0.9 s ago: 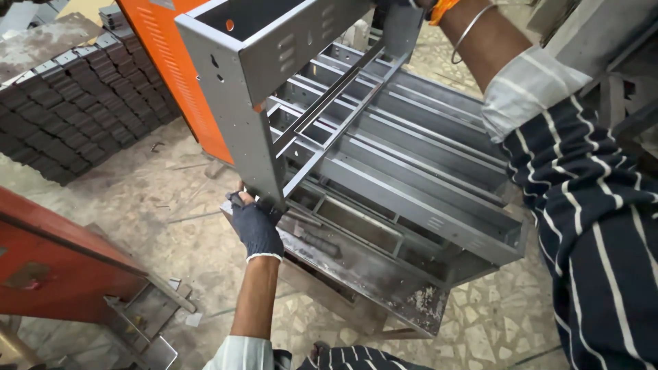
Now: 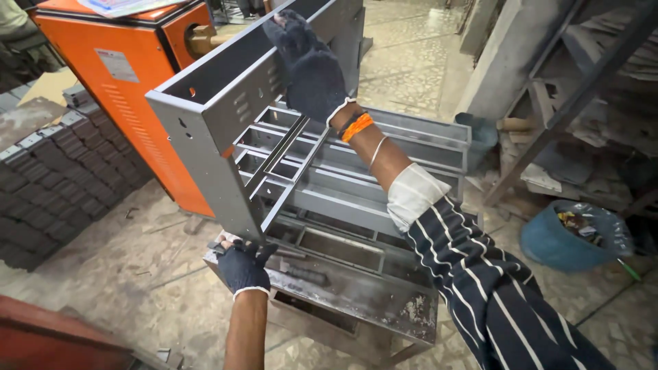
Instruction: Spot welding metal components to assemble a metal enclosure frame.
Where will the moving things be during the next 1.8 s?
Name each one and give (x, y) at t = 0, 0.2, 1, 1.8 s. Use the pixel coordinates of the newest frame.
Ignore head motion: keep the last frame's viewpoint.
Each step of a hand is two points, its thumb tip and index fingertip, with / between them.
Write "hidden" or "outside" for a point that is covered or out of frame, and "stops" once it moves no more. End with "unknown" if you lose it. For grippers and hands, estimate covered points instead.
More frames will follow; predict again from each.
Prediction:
grey metal enclosure frame with vent slots: (265, 118) (266, 118) (265, 105) (254, 105)
left hand: (224, 240)/(223, 232) (226, 236)/(232, 225) (228, 228)/(238, 222) (224, 230)/(230, 222)
right hand: (291, 73)/(266, 23) (287, 75)/(262, 31) (224, 204)/(226, 193) (233, 216)/(234, 190)

